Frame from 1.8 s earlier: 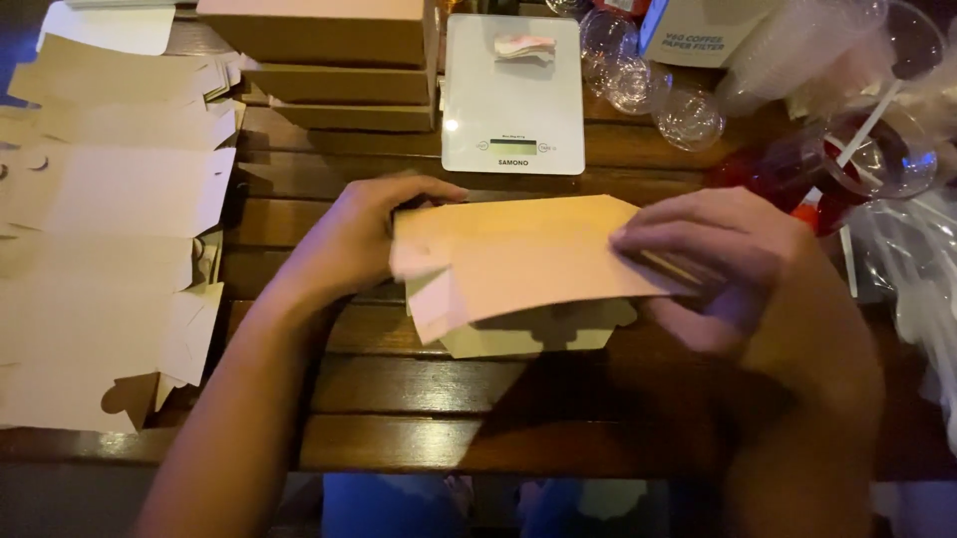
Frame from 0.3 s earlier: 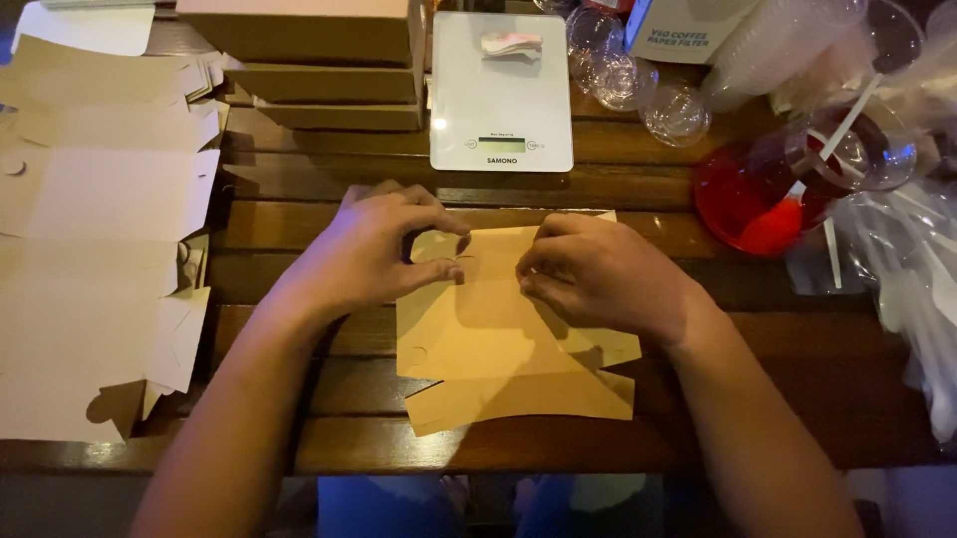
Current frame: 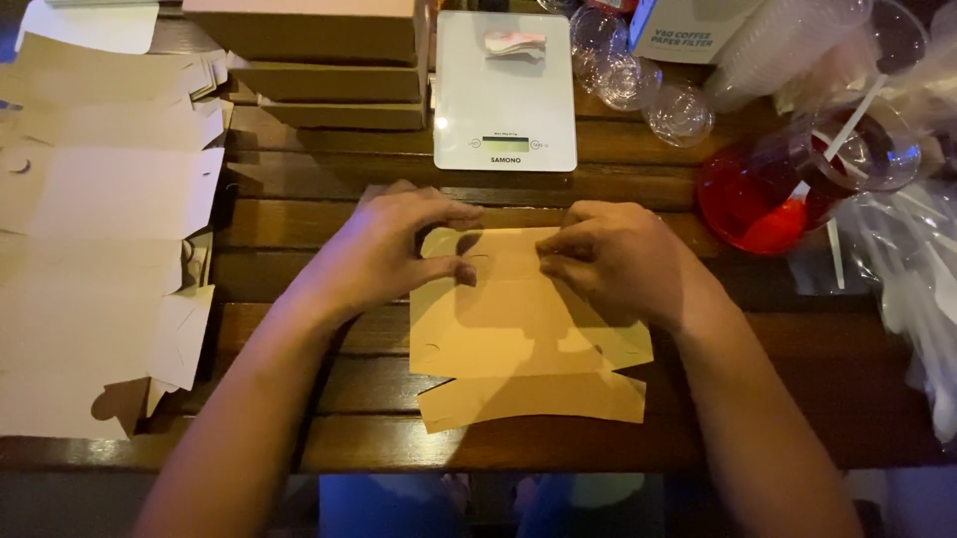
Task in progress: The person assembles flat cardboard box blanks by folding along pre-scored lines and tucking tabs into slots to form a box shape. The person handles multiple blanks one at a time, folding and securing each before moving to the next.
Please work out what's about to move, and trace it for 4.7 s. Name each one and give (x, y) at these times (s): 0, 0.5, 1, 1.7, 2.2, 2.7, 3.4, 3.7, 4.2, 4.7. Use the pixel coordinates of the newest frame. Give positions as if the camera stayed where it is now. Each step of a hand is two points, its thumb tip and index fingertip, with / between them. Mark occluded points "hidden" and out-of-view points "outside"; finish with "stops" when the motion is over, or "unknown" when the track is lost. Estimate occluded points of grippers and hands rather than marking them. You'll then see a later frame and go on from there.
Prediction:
left hand: (471, 273)/(478, 222) (457, 258)/(449, 225) (454, 257)/(452, 224) (463, 292)/(453, 234) stops
right hand: (543, 267)/(546, 255) (500, 258)/(493, 247) (480, 260)/(476, 250) (575, 269)/(575, 252) (482, 265)/(470, 251) (576, 270)/(559, 252) (494, 263)/(518, 265) (467, 269)/(467, 258) (588, 270)/(574, 247) (534, 257)/(536, 244)

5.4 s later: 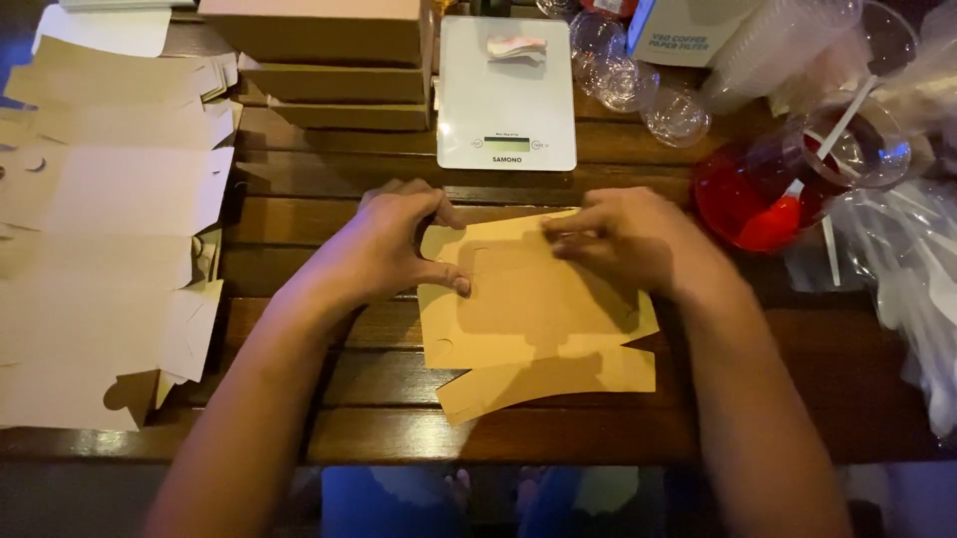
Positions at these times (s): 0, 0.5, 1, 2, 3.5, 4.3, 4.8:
brown cardboard box blank: (537, 302) (533, 303) (536, 303) (536, 300) (516, 303) (524, 289) (523, 253)
left hand: (466, 292)/(456, 232) (464, 291)/(456, 233) (467, 292)/(459, 233) (466, 290)/(455, 234) (437, 255)/(453, 235) (428, 235)/(438, 249) (438, 265)/(382, 265)
right hand: (557, 253)/(551, 239) (489, 251)/(482, 251) (566, 251)/(562, 242) (582, 253)/(569, 230) (605, 274)/(605, 240) (665, 237)/(626, 236) (604, 195)/(608, 163)

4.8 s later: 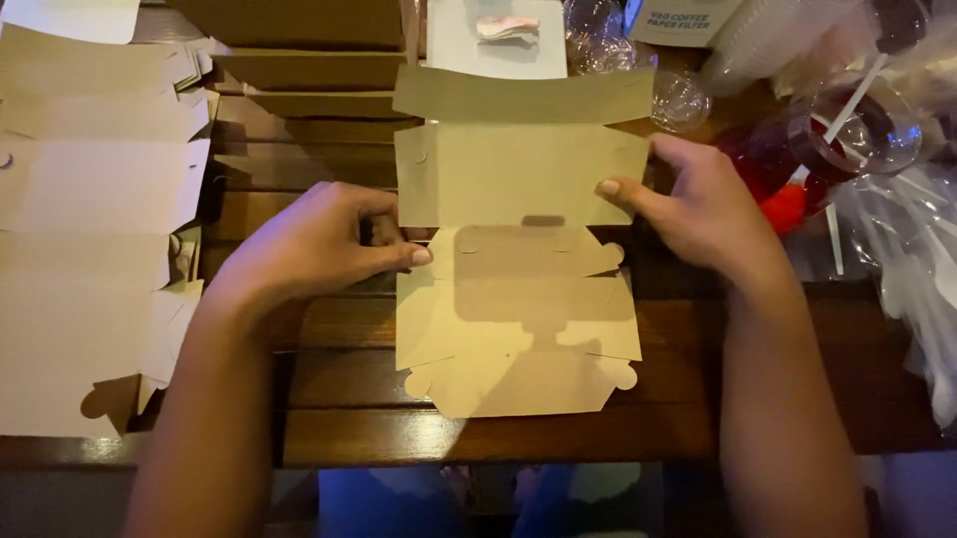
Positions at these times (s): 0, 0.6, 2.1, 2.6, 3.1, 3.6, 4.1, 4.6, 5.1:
brown cardboard box blank: (517, 247) (517, 252) (528, 246) (522, 244) (509, 293) (506, 302) (507, 311) (511, 315) (540, 290)
left hand: (429, 261)/(369, 262) (410, 320)/(398, 274) (444, 261)/(427, 226) (452, 271)/(429, 235) (426, 295)/(411, 273) (451, 278)/(426, 234) (464, 290)/(459, 236) (484, 496)/(526, 389) (523, 396)/(526, 381)
right hand: (601, 184)/(605, 150) (613, 274)/(634, 249) (616, 237)/(631, 228) (610, 241)/(652, 231) (620, 260)/(625, 247) (593, 212)/(616, 190) (604, 212)/(607, 183) (600, 201)/(595, 178) (593, 173)/(571, 188)

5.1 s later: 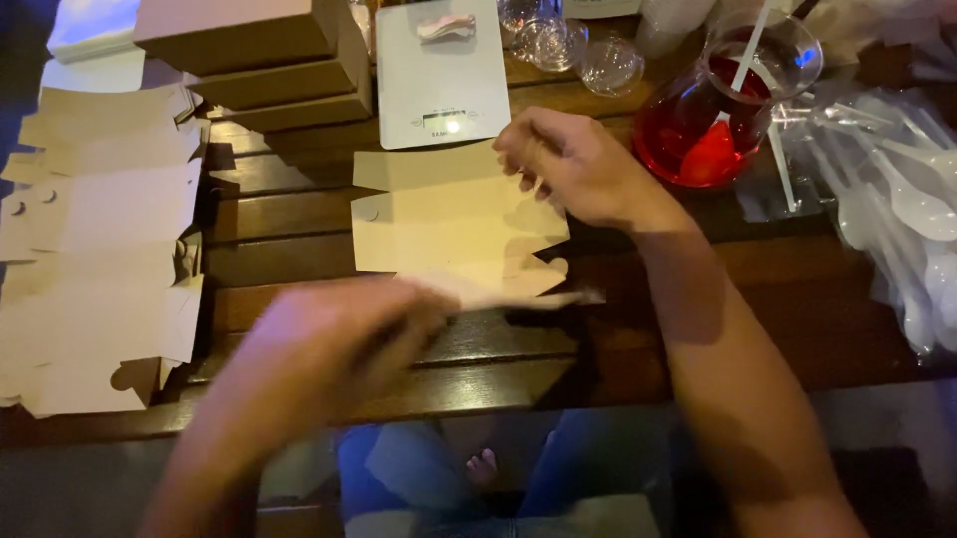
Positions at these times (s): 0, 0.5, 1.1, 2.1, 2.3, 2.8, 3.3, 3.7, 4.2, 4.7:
left hand: (440, 331)/(446, 320) (425, 236)/(429, 200) (417, 308)/(434, 271) (427, 337)/(406, 258) (410, 332)/(404, 261) (402, 324)/(400, 260) (403, 323)/(402, 258) (403, 324)/(406, 257) (405, 326)/(414, 255) (404, 323)/(413, 253)
right hand: (505, 140)/(501, 159) (495, 238)/(496, 201) (492, 294)/(491, 285) (454, 301)/(469, 291) (530, 297)/(539, 294) (483, 303)/(493, 294) (457, 321)/(463, 312) (473, 306)/(446, 283) (409, 425)/(431, 287) (443, 404)/(487, 285)

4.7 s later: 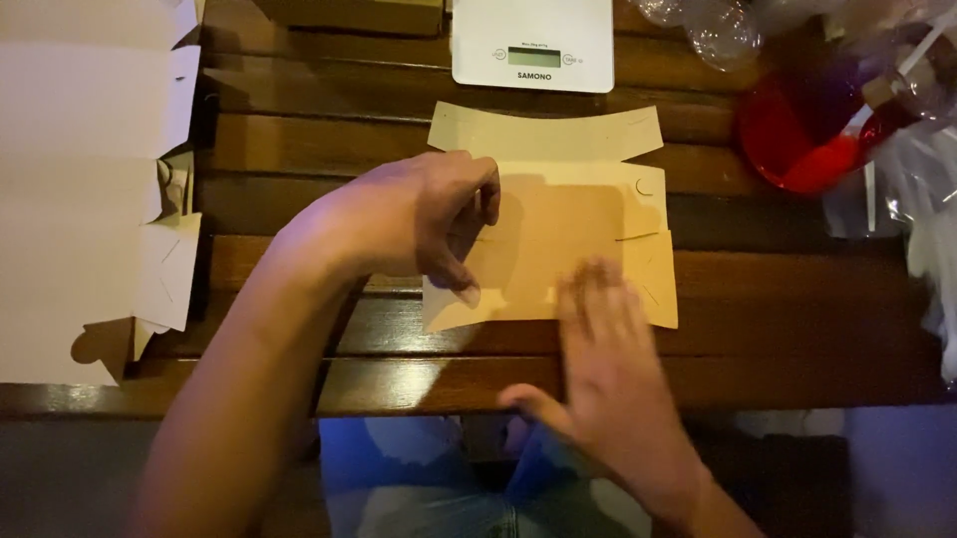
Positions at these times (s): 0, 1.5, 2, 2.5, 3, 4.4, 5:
left hand: (462, 305)/(479, 222) (468, 302)/(479, 231) (450, 309)/(477, 225) (436, 296)/(471, 232) (446, 305)/(474, 230) (542, 256)/(517, 156) (553, 180)/(523, 172)
right hand: (502, 401)/(563, 272) (430, 381)/(480, 263) (541, 358)/(594, 263) (416, 407)/(461, 275) (474, 372)/(537, 270) (559, 364)/(574, 295) (565, 362)/(573, 311)

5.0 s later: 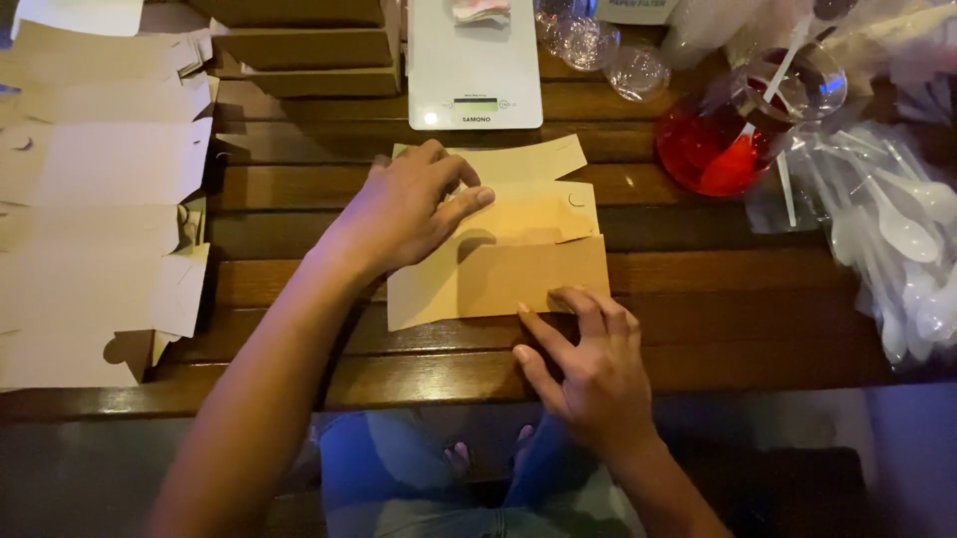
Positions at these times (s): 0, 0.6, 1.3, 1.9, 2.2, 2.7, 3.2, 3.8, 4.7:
brown cardboard box blank: (496, 236) (500, 237) (514, 290) (512, 289) (508, 274) (504, 260) stops
left hand: (491, 195)/(474, 193) (504, 206)/(499, 188) (515, 436)/(555, 423) (510, 438)/(532, 417) (506, 420)/(524, 396) (522, 377)/(520, 349) (462, 349)/(458, 322) (429, 360)/(422, 325) (481, 359)/(473, 320)
right hand: (519, 352)/(524, 308) (528, 350)/(531, 302) (728, 335)/(721, 325) (564, 155)/(582, 113) (593, 123)/(605, 89) (566, 375)/(558, 335) (565, 343)/(570, 297) (565, 334)/(566, 317) (510, 352)/(499, 324)

